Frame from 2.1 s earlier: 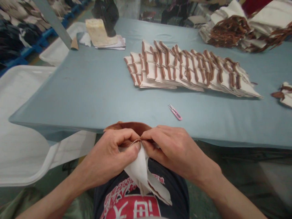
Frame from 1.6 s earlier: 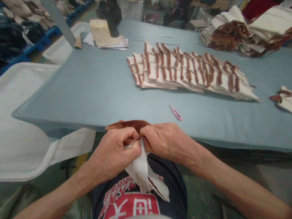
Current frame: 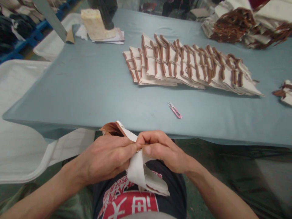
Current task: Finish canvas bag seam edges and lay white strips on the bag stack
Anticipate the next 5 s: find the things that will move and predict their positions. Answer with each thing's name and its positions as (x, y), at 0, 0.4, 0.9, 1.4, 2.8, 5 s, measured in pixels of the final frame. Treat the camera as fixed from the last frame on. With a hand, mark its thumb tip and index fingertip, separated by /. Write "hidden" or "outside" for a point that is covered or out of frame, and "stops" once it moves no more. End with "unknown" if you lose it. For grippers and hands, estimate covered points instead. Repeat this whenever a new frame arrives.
cream canvas bag with brown trim: (137, 163) (137, 167) (136, 169) (134, 172) (150, 175) (158, 147)
left hand: (130, 149)/(138, 155) (124, 151)/(137, 155) (129, 150)/(127, 163) (134, 159)/(129, 165) (150, 157)/(133, 170) unknown
right hand: (140, 154)/(140, 155) (141, 157)/(144, 157) (145, 161)/(146, 164) (142, 164)/(142, 170) (148, 170)/(164, 166) (176, 108)/(167, 125)

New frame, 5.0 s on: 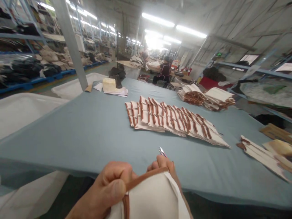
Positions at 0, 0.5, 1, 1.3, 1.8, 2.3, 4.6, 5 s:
cream canvas bag with brown trim: (153, 198) (152, 216) outside outside outside outside hidden hidden
right hand: (165, 162)/(160, 174) (174, 159)/(173, 174) (180, 171)/(179, 182) (161, 191)/(161, 203) (151, 202)/(165, 213) (154, 187)/(163, 200) (144, 155)/(144, 163) (143, 160)/(141, 166)

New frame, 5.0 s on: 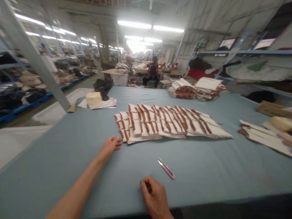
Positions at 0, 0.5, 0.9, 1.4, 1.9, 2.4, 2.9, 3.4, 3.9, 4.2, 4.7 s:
cream canvas bag with brown trim: (120, 130) (122, 124) (107, 148) (83, 195) outside outside outside outside outside outside outside
left hand: (121, 137)/(121, 139) (125, 121)/(126, 124) (88, 142)/(88, 151) (72, 218)/outside outside outside outside outside outside outside outside
right hand: (142, 182)/(142, 189) (143, 181)/(142, 187) (144, 181)/(144, 187) (116, 212)/(109, 210) outside outside outside outside outside outside outside

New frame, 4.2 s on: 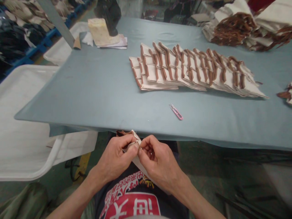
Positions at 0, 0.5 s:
cream canvas bag with brown trim: (138, 155) (130, 146)
left hand: (137, 145)/(135, 156) (132, 140)/(130, 152)
right hand: (137, 149)/(141, 153) (130, 148)/(136, 152)

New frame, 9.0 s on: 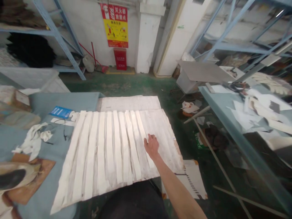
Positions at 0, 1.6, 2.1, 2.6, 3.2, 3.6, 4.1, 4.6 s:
right hand: (145, 139)/(148, 135) (132, 113)/(133, 113) (133, 110)/(133, 113) (134, 111)/(134, 114) (134, 111)/(134, 113) (134, 111)/(134, 113) (137, 114)/(134, 111) (134, 115)/(136, 116)

